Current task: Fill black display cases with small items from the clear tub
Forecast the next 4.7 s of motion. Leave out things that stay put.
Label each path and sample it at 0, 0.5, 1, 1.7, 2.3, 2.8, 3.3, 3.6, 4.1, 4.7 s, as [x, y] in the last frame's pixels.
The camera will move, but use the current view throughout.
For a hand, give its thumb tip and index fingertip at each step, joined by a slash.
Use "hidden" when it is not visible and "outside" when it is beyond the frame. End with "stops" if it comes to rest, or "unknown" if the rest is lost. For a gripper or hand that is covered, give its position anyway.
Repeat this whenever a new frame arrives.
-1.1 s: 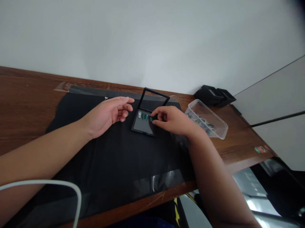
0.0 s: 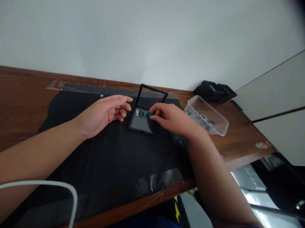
grey translucent artificial nail: hidden hidden hidden hidden [199, 107] [143, 116] [127, 145] [127, 145] [120, 135] [123, 136]
left hand: [129, 98]/[133, 100] [136, 120]/[134, 115] [138, 124]/[133, 118] [137, 121]/[132, 118] [141, 127]/[137, 124] [142, 120]/[143, 115] [138, 117]/[139, 110] [128, 137]/[127, 131] [118, 135]/[118, 132] [118, 134]/[120, 133]
right hand: [153, 118]/[150, 114] [149, 119]/[149, 115] [205, 90]/[208, 104] [200, 117]/[198, 117] [198, 108]/[190, 106] [147, 117]/[140, 112] [147, 120]/[145, 116] [152, 115]/[150, 117] [157, 113]/[157, 120] [152, 122]/[152, 127]

